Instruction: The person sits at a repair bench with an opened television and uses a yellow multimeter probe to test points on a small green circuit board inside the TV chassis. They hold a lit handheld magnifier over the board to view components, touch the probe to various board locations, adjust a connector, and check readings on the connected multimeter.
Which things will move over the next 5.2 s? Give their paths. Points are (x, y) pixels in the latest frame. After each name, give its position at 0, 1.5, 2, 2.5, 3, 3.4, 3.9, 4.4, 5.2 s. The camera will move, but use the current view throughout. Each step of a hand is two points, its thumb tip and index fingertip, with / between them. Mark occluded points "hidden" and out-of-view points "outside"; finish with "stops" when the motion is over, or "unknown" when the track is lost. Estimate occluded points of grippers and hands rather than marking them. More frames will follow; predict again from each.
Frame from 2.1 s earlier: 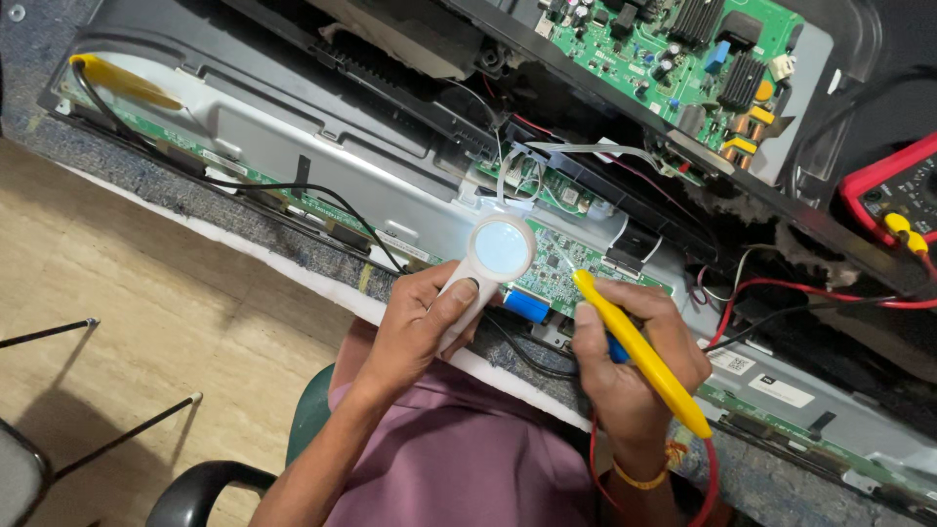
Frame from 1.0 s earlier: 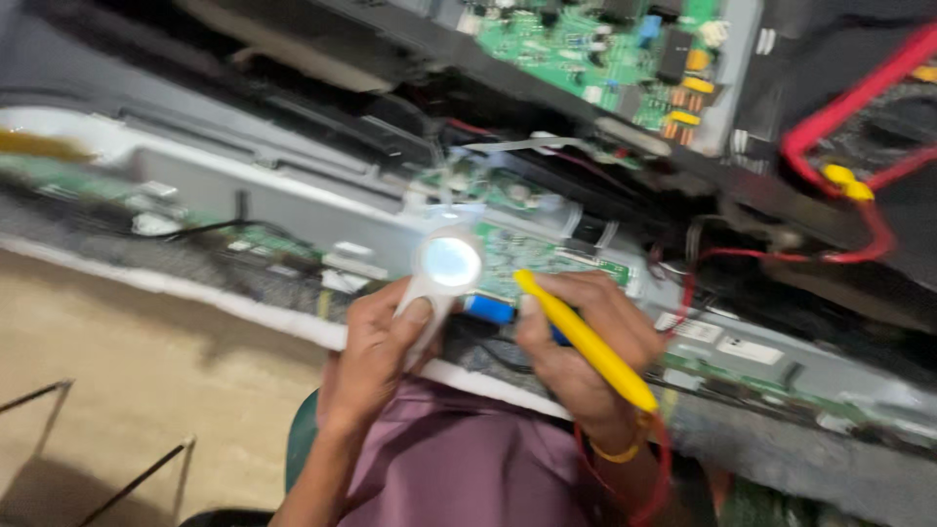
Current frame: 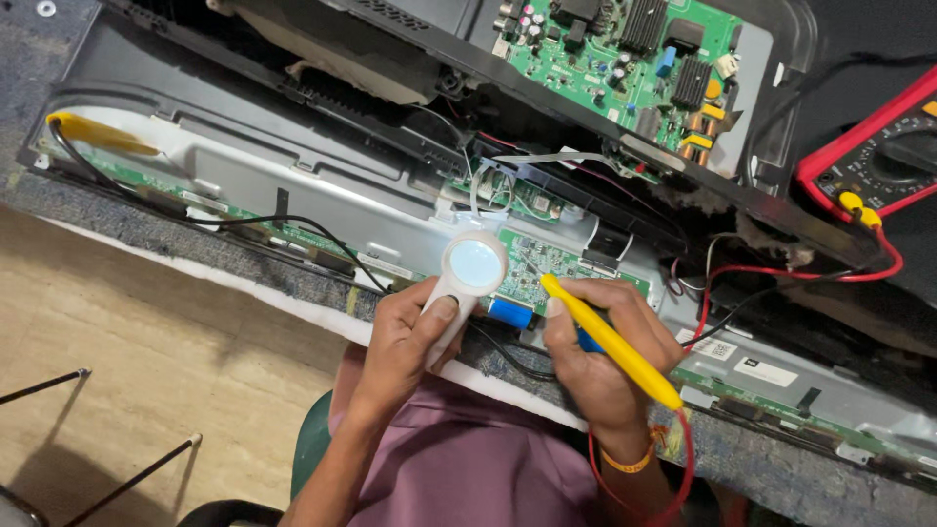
yellow probe with red lead: (611, 340) (613, 340) (651, 339) (618, 338) (618, 337) (620, 332) stops
right hand: (557, 298)/(571, 281) (562, 303)/(573, 291) (614, 298)/(600, 289) (586, 295)/(578, 286) (584, 293)/(578, 286) (591, 300)/(575, 290) (589, 296)/(577, 289) stops

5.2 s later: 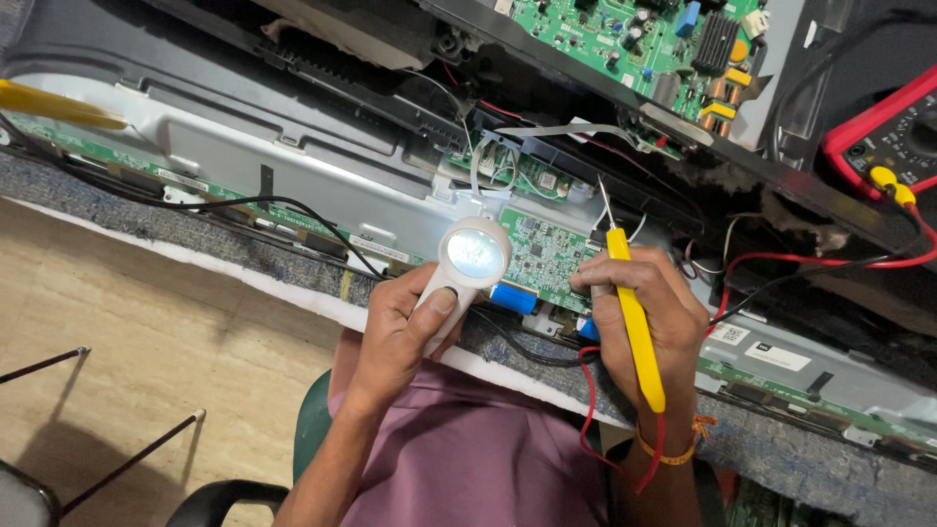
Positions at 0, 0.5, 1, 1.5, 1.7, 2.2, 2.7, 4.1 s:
white handheld magnifier: (461, 278) (463, 280) (465, 280) (461, 280) (462, 279) (462, 261) (494, 262) (479, 248)
yellow probe with red lead: (635, 316) (635, 318) (633, 320) (726, 373) (739, 362) (736, 358) (718, 366) (720, 361)
left hand: (449, 292)/(473, 298) (452, 294)/(473, 298) (454, 294)/(475, 297) (452, 293)/(475, 298) (451, 295)/(475, 296) (449, 279)/(480, 283) (480, 273)/(468, 260) (458, 252)/(457, 252)
right hand: (597, 277)/(592, 272) (600, 281)/(591, 273) (593, 280)/(590, 273) (654, 334)/(650, 288) (661, 346)/(647, 297) (663, 335)/(648, 296) (640, 335)/(633, 296) (645, 331)/(640, 295)

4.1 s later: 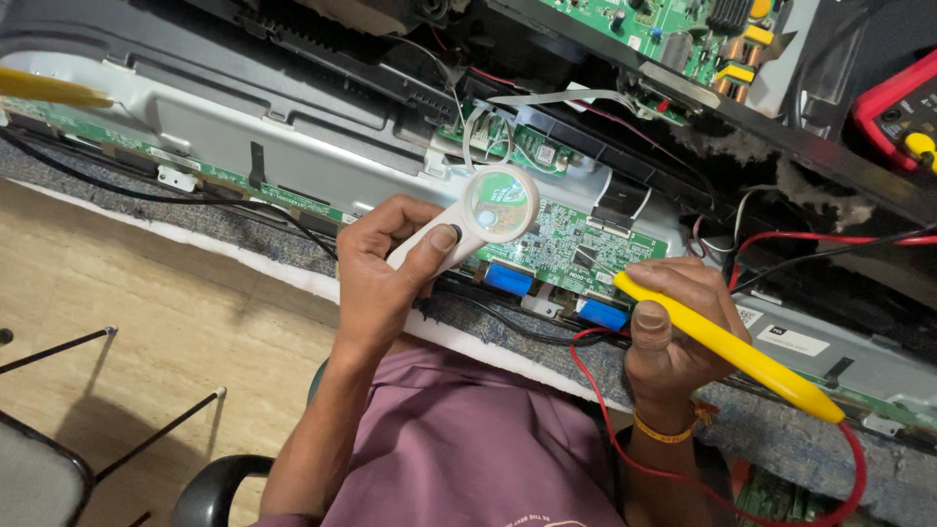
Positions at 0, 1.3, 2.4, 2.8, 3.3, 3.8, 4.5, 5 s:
white handheld magnifier: (471, 225) (472, 232) (468, 231) (473, 237) (501, 244) (495, 224) (488, 214) (511, 211)
yellow probe with red lead: (723, 344) (734, 339) (735, 337) (734, 341) (732, 342) (736, 342) (740, 344) (774, 361)
left hand: (449, 230)/(450, 230) (445, 235)/(451, 233) (443, 234)/(448, 234) (450, 240)/(452, 240) (482, 251)/(476, 245) (475, 229)/(471, 230) (466, 221)/(467, 222) (485, 220)/(483, 223)
right hand: (643, 312)/(641, 274) (655, 301)/(650, 269) (655, 300)/(654, 266) (653, 302)/(649, 271) (651, 299)/(650, 270) (656, 303)/(650, 273) (664, 306)/(661, 271) (705, 323)/(695, 277)

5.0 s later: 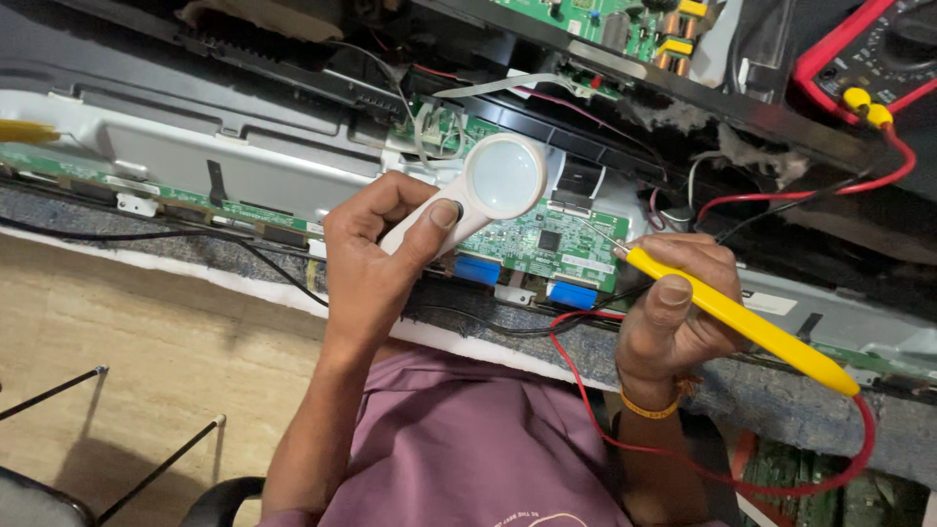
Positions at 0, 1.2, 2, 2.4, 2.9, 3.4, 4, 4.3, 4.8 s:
white handheld magnifier: (473, 199) (430, 217) (432, 218) (432, 217) (433, 218) (417, 226) (418, 223) (425, 222) (429, 223)
yellow probe with red lead: (738, 318) (658, 312) (648, 310) (649, 309) (645, 307) (635, 304) (637, 302) (644, 301) (648, 299)
left hand: (448, 210)/(448, 214) (405, 220)/(414, 227) (405, 221)/(414, 228) (405, 220)/(414, 227) (404, 225)/(410, 232) (394, 228)/(402, 230) (396, 227)/(406, 228) (401, 225)/(409, 233) (406, 227)/(412, 233)
right hand: (669, 288)/(659, 246) (576, 258)/(587, 246) (566, 257)/(575, 246) (569, 255)/(580, 243) (568, 253)/(574, 242) (559, 249)/(564, 242) (561, 251)/(569, 245) stops

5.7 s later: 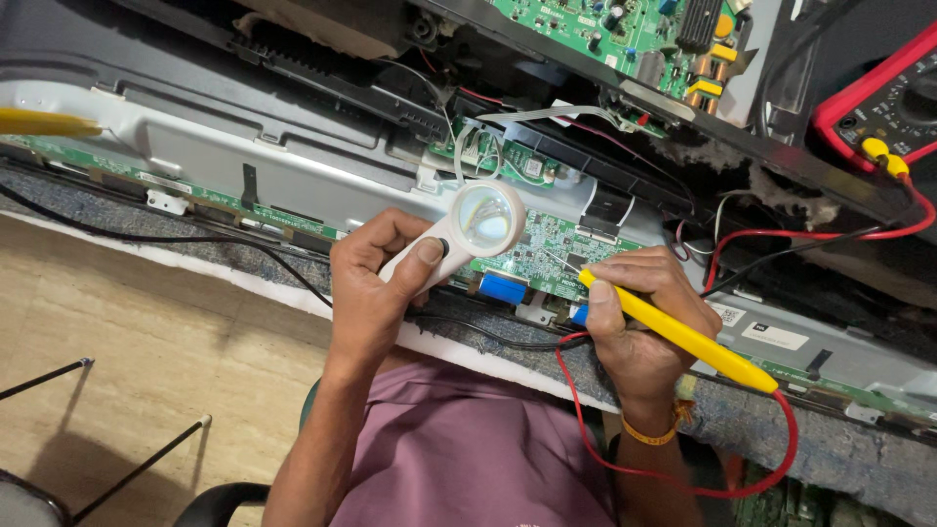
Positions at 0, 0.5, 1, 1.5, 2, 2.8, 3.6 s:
white handheld magnifier: (458, 239) (456, 239) (457, 236) (385, 219) (295, 271) outside hidden
yellow probe with red lead: (675, 331) (676, 329) (675, 329) (685, 380) (695, 321) (695, 309) (682, 374)
left hand: (436, 243)/(440, 248) (436, 242)/(439, 247) (434, 240)/(439, 242) (362, 238)/(382, 210) (277, 287)/(298, 248) outside (91, 320)/(97, 305)
right hand: (597, 275)/(603, 267) (599, 275)/(604, 268) (596, 274)/(601, 268) (621, 310)/(628, 297) (666, 306)/(672, 285) (668, 302)/(669, 281) (631, 320)/(653, 297)

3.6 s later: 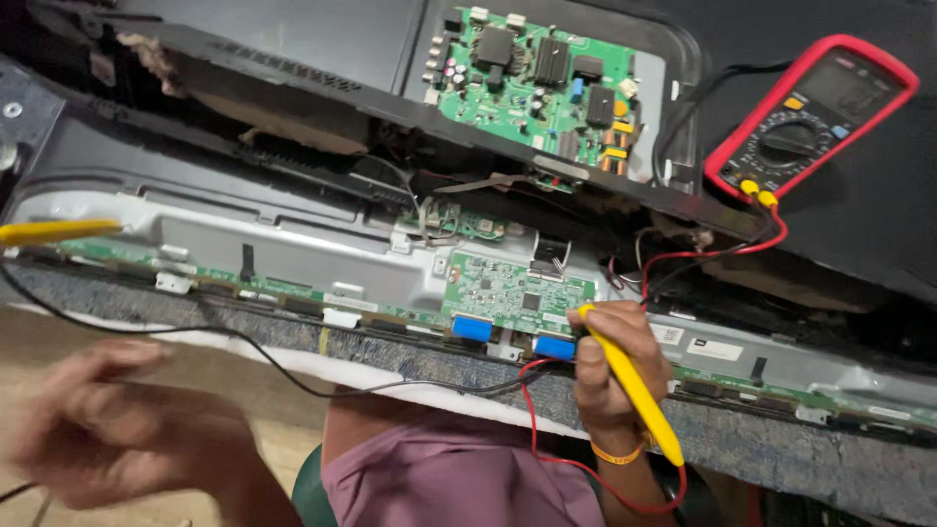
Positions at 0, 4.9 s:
yellow probe with red lead: (632, 385) (610, 448)
left hand: (116, 377)/(119, 365) (597, 396)/(602, 374)
right hand: (584, 343)/(599, 321) outside

